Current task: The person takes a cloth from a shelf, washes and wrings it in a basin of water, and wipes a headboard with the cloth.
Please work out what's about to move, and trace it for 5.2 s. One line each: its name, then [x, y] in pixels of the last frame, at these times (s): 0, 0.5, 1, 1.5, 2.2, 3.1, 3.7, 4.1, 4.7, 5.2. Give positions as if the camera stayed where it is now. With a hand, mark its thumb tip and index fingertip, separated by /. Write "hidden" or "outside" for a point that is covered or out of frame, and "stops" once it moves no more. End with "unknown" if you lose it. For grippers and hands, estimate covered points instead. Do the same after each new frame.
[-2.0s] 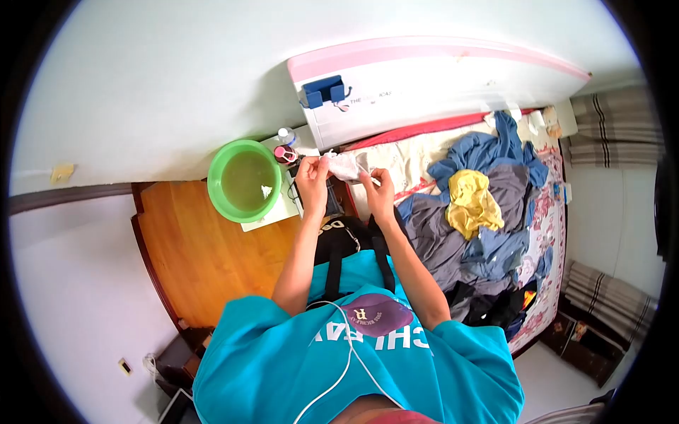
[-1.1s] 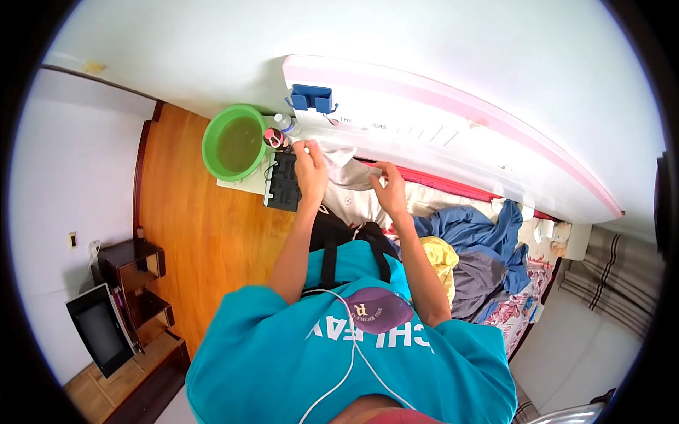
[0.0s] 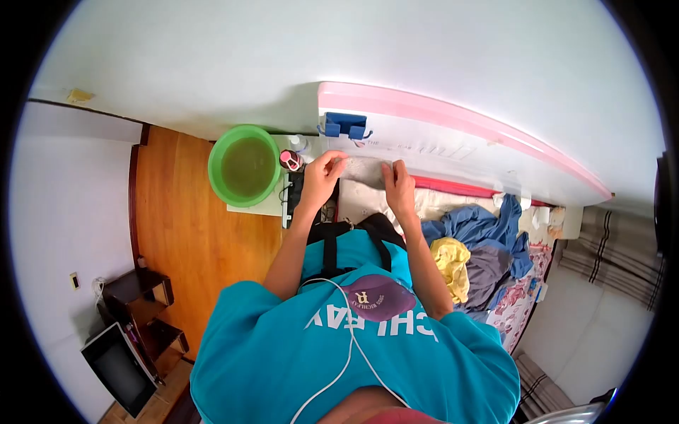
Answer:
small light gray cloth: [364, 171] [353, 104] [347, 97] [428, 113] [353, 95] [394, 107] [365, 100] [433, 116] [349, 99] [375, 103]
left hand: [346, 166]/[343, 157] [329, 92]/[322, 80] [343, 107]/[341, 89] [418, 115]/[428, 104] [349, 106]/[350, 89] [388, 113]/[393, 95] [362, 108]/[361, 89] [424, 117]/[431, 103] [341, 104]/[350, 89] [361, 108]/[368, 99]
right hand: [385, 165]/[392, 169] [383, 101]/[381, 90] [358, 106]/[355, 88] [437, 123]/[437, 107] [365, 108]/[361, 89] [403, 116]/[402, 97] [378, 110]/[371, 90] [438, 123]/[439, 108] [357, 105]/[355, 89] [385, 113]/[380, 101]

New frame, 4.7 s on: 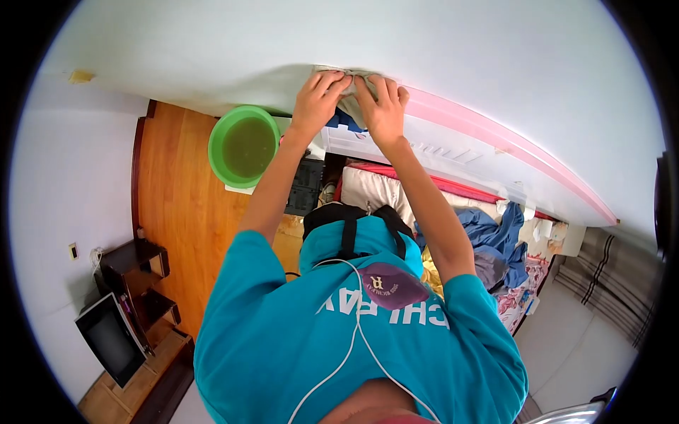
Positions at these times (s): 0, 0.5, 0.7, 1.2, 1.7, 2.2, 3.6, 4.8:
small light gray cloth: [349, 90] [376, 97] [373, 105] [352, 135] [382, 169] [382, 143] [377, 134] [391, 142]
left hand: [341, 95]/[351, 79] [361, 101]/[370, 93] [359, 114]/[367, 106] [337, 151]/[347, 140] [372, 175]/[374, 166] [379, 148]/[373, 139] [378, 152]/[377, 136] [387, 159]/[394, 144]
right hand: [358, 97]/[357, 80] [387, 108]/[382, 96] [383, 118]/[378, 109] [359, 150]/[355, 140] [391, 175]/[393, 165] [395, 145]/[395, 137] [385, 138]/[385, 135] [405, 147]/[405, 147]

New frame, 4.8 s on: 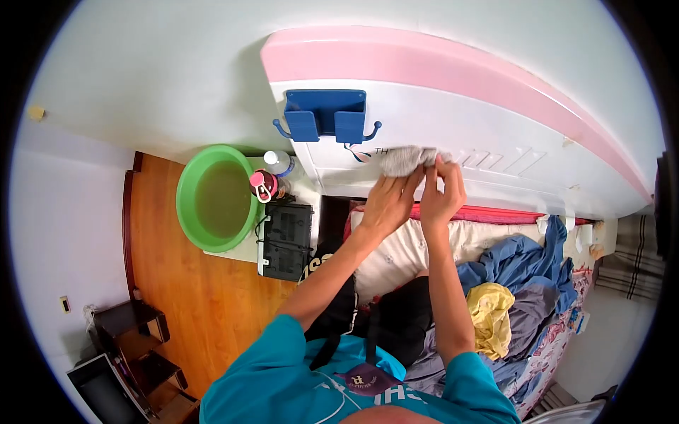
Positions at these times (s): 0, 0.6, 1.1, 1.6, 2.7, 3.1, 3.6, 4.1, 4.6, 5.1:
small light gray cloth: [411, 161] [330, 186] [435, 181] [362, 177] [387, 226] [385, 227] [391, 230] [397, 209] [405, 61] [497, 80]
left hand: [408, 189]/[416, 163] [333, 208]/[335, 189] [427, 202]/[439, 186] [373, 202]/[373, 180] [378, 191]/[374, 190] [376, 200]/[374, 199] [386, 243]/[383, 227] [387, 208]/[382, 197] [382, 88]/[365, 33] [491, 103]/[501, 74]
right hand: [433, 165]/[435, 163] [348, 191]/[345, 183] [447, 186]/[451, 180] [385, 186]/[384, 183] [405, 208]/[402, 205] [396, 229]/[398, 226] [399, 225]/[397, 222] [403, 210]/[428, 195] [425, 75]/[454, 57] [507, 102]/[513, 72]

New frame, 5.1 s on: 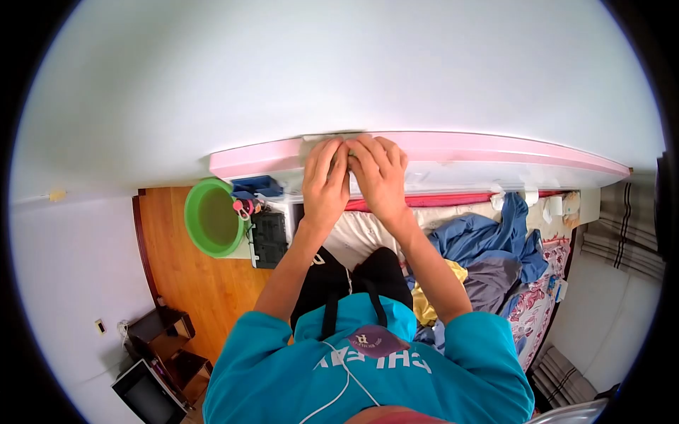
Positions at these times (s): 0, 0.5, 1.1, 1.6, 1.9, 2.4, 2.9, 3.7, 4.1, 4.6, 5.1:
small light gray cloth: [343, 148] [412, 143] [388, 148] [466, 144] [377, 145] [451, 144] [355, 150] [431, 162] [360, 166] [360, 162] [344, 169]
left hand: [344, 163]/[344, 145] [409, 163]/[410, 141] [385, 165]/[388, 141] [461, 156]/[467, 142] [375, 159]/[374, 144] [441, 155]/[448, 142] [350, 154]/[352, 144] [423, 178]/[435, 167] [352, 178]/[359, 166] [351, 181]/[360, 164] [332, 188]/[343, 173]
right hand: [354, 160]/[352, 141] [420, 158]/[422, 138] [397, 161]/[399, 141] [474, 156]/[477, 142] [391, 160]/[386, 143] [456, 158]/[456, 143] [365, 161]/[363, 152] [440, 177]/[438, 169] [374, 182]/[369, 171] [375, 199]/[365, 173] [355, 198]/[345, 177]

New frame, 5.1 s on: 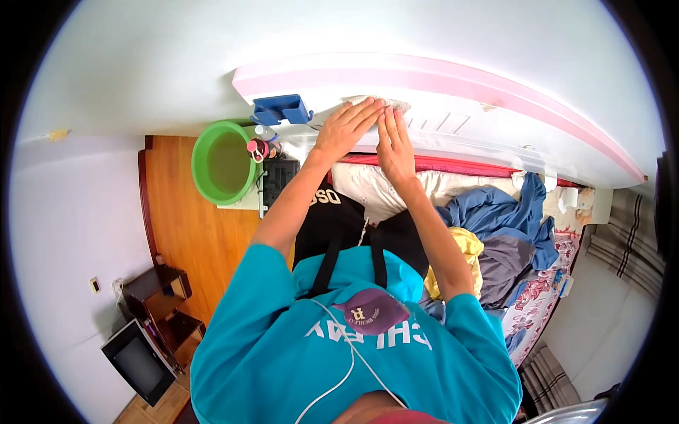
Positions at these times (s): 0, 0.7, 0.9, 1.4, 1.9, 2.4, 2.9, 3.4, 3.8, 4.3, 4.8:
small light gray cloth: [380, 106] [363, 119] [343, 129] [304, 122] [361, 128] [385, 132] [400, 130] [356, 142] [340, 144] [374, 144] [341, 148]
left hand: [364, 125]/[378, 110] [350, 135]/[361, 120] [333, 142]/[342, 129] [310, 136]/[304, 122] [355, 142]/[360, 128] [375, 145]/[385, 134] [385, 140]/[398, 130] [342, 152]/[353, 143] [331, 155]/[337, 145] [359, 156]/[372, 143] [328, 163]/[337, 149]
right hand: [387, 140]/[381, 113] [366, 147]/[362, 126] [353, 153]/[344, 135] [318, 146]/[307, 128] [371, 151]/[361, 132] [391, 155]/[387, 136] [405, 154]/[401, 134] [371, 164]/[362, 147] [356, 163]/[347, 147] [389, 165]/[381, 149] [359, 167]/[348, 152]

